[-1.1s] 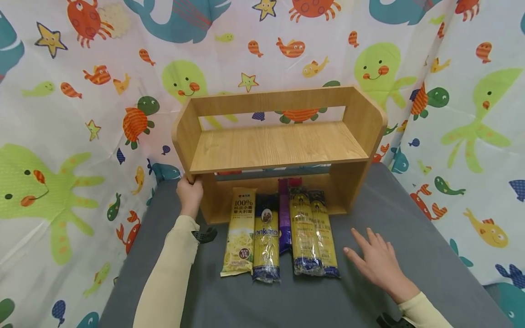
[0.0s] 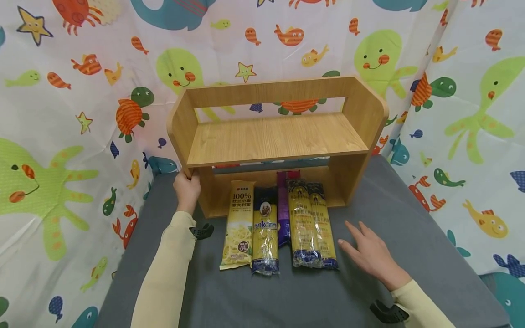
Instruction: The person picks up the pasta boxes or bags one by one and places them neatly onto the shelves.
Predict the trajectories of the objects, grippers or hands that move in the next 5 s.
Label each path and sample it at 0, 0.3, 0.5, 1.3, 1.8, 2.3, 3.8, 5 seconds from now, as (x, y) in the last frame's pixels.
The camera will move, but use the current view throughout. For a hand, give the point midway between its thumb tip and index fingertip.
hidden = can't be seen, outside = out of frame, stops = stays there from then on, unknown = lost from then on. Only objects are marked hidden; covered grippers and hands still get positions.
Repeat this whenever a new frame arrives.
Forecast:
yellow spaghetti bag with blue ends: (303, 224) (303, 224) (303, 224) (301, 224) (303, 229) (306, 234) (249, 223) (206, 153)
right hand: (342, 231) (337, 226) (327, 225) (303, 225) (303, 229) (307, 237) (257, 217) (216, 151)

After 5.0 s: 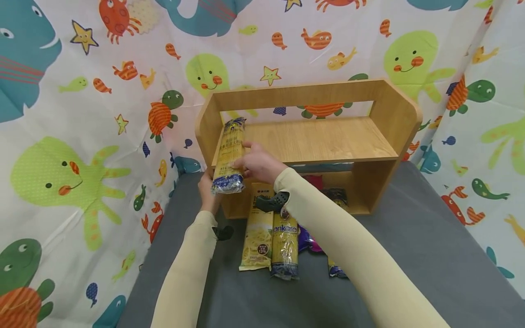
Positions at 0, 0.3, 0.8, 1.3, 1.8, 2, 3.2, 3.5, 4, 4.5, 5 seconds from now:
right hand: (240, 153) (237, 150) (234, 149) (238, 148) (277, 157) (303, 164) (351, 233) (347, 234) (342, 234) (342, 233) (343, 239)

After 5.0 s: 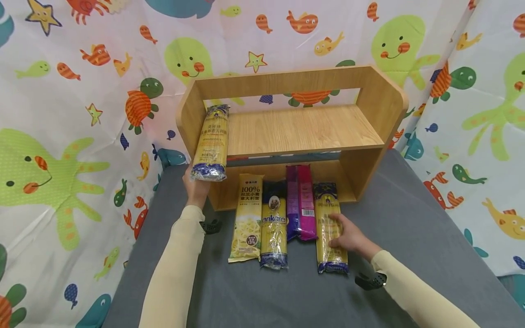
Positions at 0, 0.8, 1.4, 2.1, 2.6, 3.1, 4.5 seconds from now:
yellow spaghetti bag with blue ends: (330, 228) (334, 234) (338, 240) (343, 241) (334, 241) (313, 220) (248, 146)
right hand: (331, 228) (335, 234) (338, 237) (345, 235) (335, 233) (315, 209) (251, 141)

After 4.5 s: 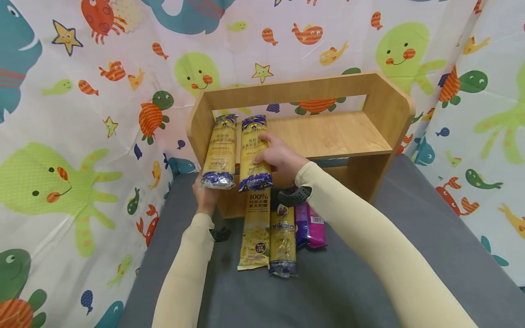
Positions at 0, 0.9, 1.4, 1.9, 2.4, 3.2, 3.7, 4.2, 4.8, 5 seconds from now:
pink and purple pasta bag: (310, 219) (310, 219) (310, 219) (310, 219) (310, 219) (310, 219) (312, 206) (312, 206) (314, 209) (315, 213)
right hand: (259, 148) (252, 139) (254, 137) (271, 145) (313, 179) (330, 212) (316, 214) (311, 211) (311, 216) (313, 221)

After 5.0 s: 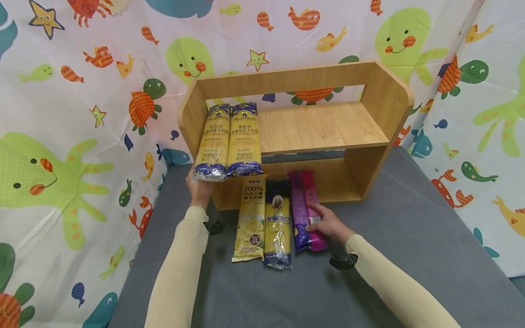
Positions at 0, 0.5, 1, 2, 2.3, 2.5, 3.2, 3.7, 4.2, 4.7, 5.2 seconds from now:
pink and purple pasta bag: (308, 210) (315, 224) (322, 233) (337, 247) (340, 248) (343, 247) (341, 199) (315, 171) (289, 151) (281, 137) (278, 135)
right hand: (308, 214) (318, 228) (324, 237) (341, 248) (345, 247) (350, 243) (350, 196) (319, 169) (290, 151) (282, 138) (279, 135)

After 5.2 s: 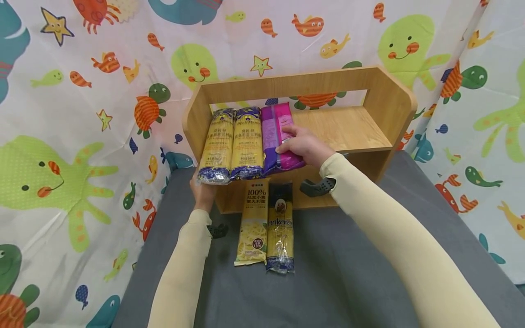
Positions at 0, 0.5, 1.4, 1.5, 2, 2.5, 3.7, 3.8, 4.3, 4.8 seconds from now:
right hand: (282, 139) (284, 135) (300, 139) (310, 142) (338, 175) (334, 193) (289, 223) (286, 223) (284, 225) (285, 230)

